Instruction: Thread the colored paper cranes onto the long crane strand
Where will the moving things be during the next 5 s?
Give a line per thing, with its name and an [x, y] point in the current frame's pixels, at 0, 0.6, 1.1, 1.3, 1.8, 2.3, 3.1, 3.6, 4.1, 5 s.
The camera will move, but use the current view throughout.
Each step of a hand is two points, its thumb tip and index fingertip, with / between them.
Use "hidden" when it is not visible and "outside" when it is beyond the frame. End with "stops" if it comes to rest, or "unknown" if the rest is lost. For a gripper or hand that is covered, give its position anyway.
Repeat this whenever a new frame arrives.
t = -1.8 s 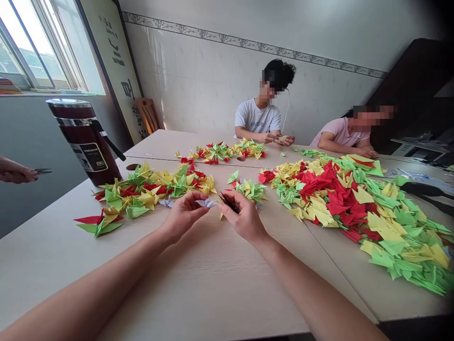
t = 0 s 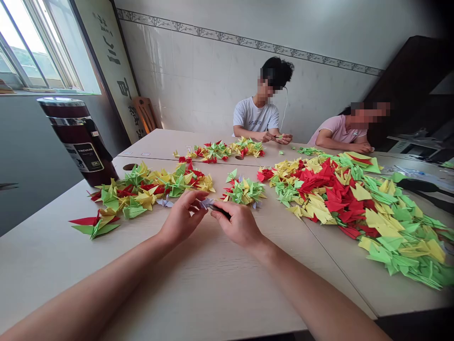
black thread snips: [221, 211] [225, 208] [224, 211] [242, 195] [245, 191] [242, 194] [230, 210] [224, 207] [224, 207] [230, 211]
lavender paper crane: [206, 204] [209, 203] [207, 207] [228, 191] [215, 200] stops
yellow paper crane: [220, 214] [220, 214] [220, 214] [220, 214] [220, 214] [220, 214] [212, 205] [207, 197] [208, 196] [214, 196]
left hand: [206, 208]/[208, 196] [209, 208]/[208, 194] [214, 208]/[210, 209] [206, 202]/[207, 198] [204, 209]/[208, 199] [203, 200]/[207, 193] [215, 210]/[218, 203] [210, 201]/[205, 198] [210, 202]/[207, 200] [208, 199]/[209, 189]
right hand: [214, 212]/[207, 208] [214, 209]/[213, 198] [217, 210]/[215, 211] [234, 195]/[232, 196] [238, 190]/[236, 192] [232, 193]/[230, 191] [216, 207]/[216, 210] [217, 207]/[211, 197] [218, 207]/[212, 198] [220, 208]/[213, 205]

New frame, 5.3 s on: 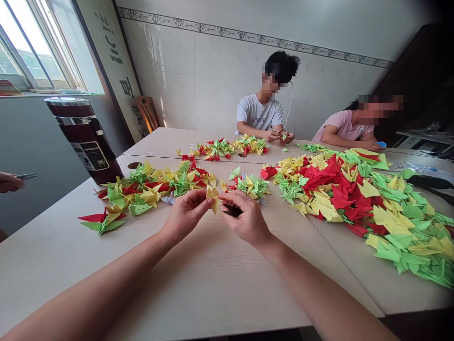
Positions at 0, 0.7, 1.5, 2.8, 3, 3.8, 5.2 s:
black thread snips: [232, 208] [227, 206] [222, 201] [244, 191] [244, 191] [229, 199] [234, 201]
yellow paper crane: [213, 197] [210, 197] [214, 202] [227, 208] stops
green paper crane: hidden hidden hidden hidden hidden [173, 185] [217, 200]
left hand: [218, 200]/[215, 199] [214, 199]/[210, 201] [217, 204]/[213, 206] [183, 188]/[185, 188] [185, 182]/[187, 183] [176, 185]/[179, 185] [207, 204]/[208, 204]
right hand: [223, 207]/[216, 199] [215, 210]/[216, 196] [222, 204]/[215, 198] [236, 190]/[235, 190] [233, 190]/[233, 184] [225, 202]/[219, 192] [228, 202]/[227, 207]

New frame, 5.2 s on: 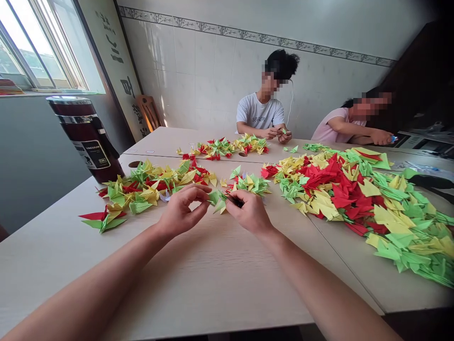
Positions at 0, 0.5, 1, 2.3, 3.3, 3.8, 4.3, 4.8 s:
black thread snips: [235, 200] [238, 195] [230, 198] [226, 202] [225, 202] [225, 202] [223, 199] [235, 200]
green paper crane: [217, 199] [220, 196] [207, 186] [210, 196] [206, 194] [207, 194] [206, 194] [222, 207]
left hand: [208, 202]/[209, 203] [202, 190]/[201, 184] [210, 192]/[201, 186] [213, 196]/[207, 196] [208, 194]/[205, 195] [208, 194]/[205, 195] [208, 194]/[206, 194] [217, 202]/[215, 200]
right hand: [228, 200]/[228, 205] [226, 196]/[226, 199] [220, 204]/[217, 192] [221, 203]/[212, 197] [221, 203]/[211, 195] [221, 203]/[212, 197] [223, 202]/[214, 196] [226, 198]/[228, 200]

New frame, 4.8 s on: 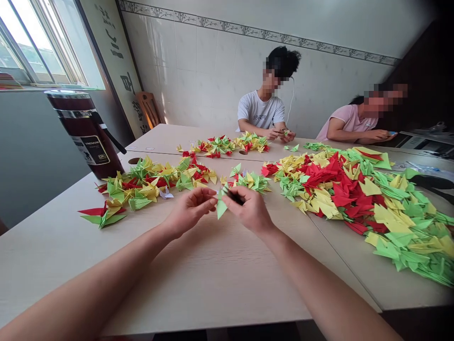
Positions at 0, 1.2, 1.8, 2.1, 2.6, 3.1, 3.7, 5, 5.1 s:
black thread snips: [235, 197] [246, 185] [227, 200] [225, 199] [223, 199] [227, 199] [225, 200] [236, 192] [236, 192]
green paper crane: [221, 204] [234, 187] hidden hidden hidden hidden hidden hidden hidden
green paper crane: hidden hidden [209, 192] [211, 197] [213, 199] [203, 184] [204, 189] [212, 203] [212, 203]
left hand: [217, 199]/[215, 197] [181, 177]/[182, 177] [203, 193]/[213, 185] [205, 197]/[218, 188] [208, 198]/[222, 189] [207, 189]/[202, 189] [208, 194]/[202, 194] [169, 188]/[172, 187] [169, 191]/[174, 189]
right hand: [226, 195]/[228, 197] [236, 185]/[236, 179] [220, 200]/[212, 191] [221, 201]/[212, 193] [221, 200]/[212, 195] [220, 199]/[214, 193] [220, 200]/[213, 195] [227, 193]/[224, 185] [226, 193]/[224, 186]

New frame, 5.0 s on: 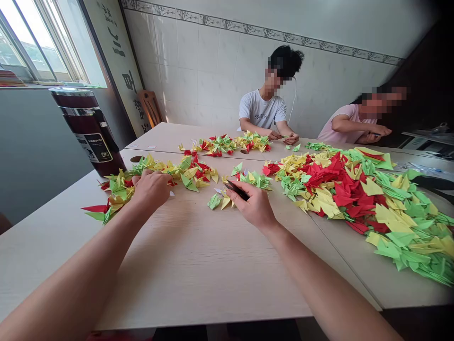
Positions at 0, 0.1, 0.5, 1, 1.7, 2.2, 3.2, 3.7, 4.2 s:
black thread snips: [238, 190] [238, 190] [235, 194] [228, 198] [228, 199] [228, 198] [228, 200] stops
lavender paper crane: [171, 193] [172, 193] [191, 172] [207, 188] [211, 192] [211, 192] [214, 197] [217, 194] [219, 197]
left hand: [171, 187]/[174, 186] [171, 189]/[176, 187] [189, 174]/[190, 169] [207, 185]/[205, 181] [209, 189]/[207, 183] [209, 188]/[207, 184] [210, 192]/[213, 185] [210, 196]/[216, 191] [219, 199]/[222, 197]
right hand: [229, 191]/[226, 184] [228, 191]/[226, 184] [225, 195]/[223, 187] [222, 199]/[216, 191] [221, 200]/[214, 194] [222, 200]/[215, 195] [218, 204]/[216, 204] [216, 204]/[214, 203] [220, 200]/[218, 201]

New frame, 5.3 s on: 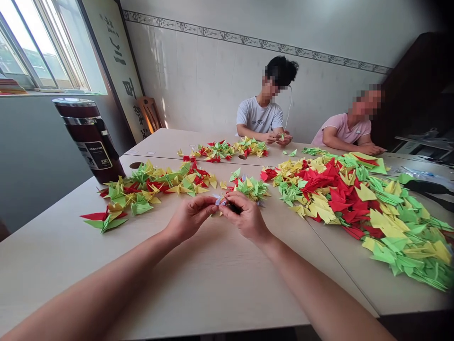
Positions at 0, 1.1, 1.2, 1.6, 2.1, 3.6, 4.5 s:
black thread snips: [234, 207] [225, 209] [224, 206] [224, 207] [231, 200] [230, 206] [245, 190]
lavender paper crane: [220, 202] [207, 197] [208, 194] [209, 199] [202, 189] [218, 201] [231, 194]
left hand: [221, 208]/[223, 207] [206, 196]/[205, 193] [207, 197]/[206, 194] [207, 199]/[206, 196] [204, 190]/[200, 191] [219, 203]/[219, 203] [188, 188]/[192, 185]
right hand: [221, 205]/[219, 208] [215, 211]/[211, 203] [215, 211]/[210, 202] [217, 209]/[210, 202] [223, 203]/[220, 193] [216, 208]/[217, 204] [235, 190]/[237, 181]

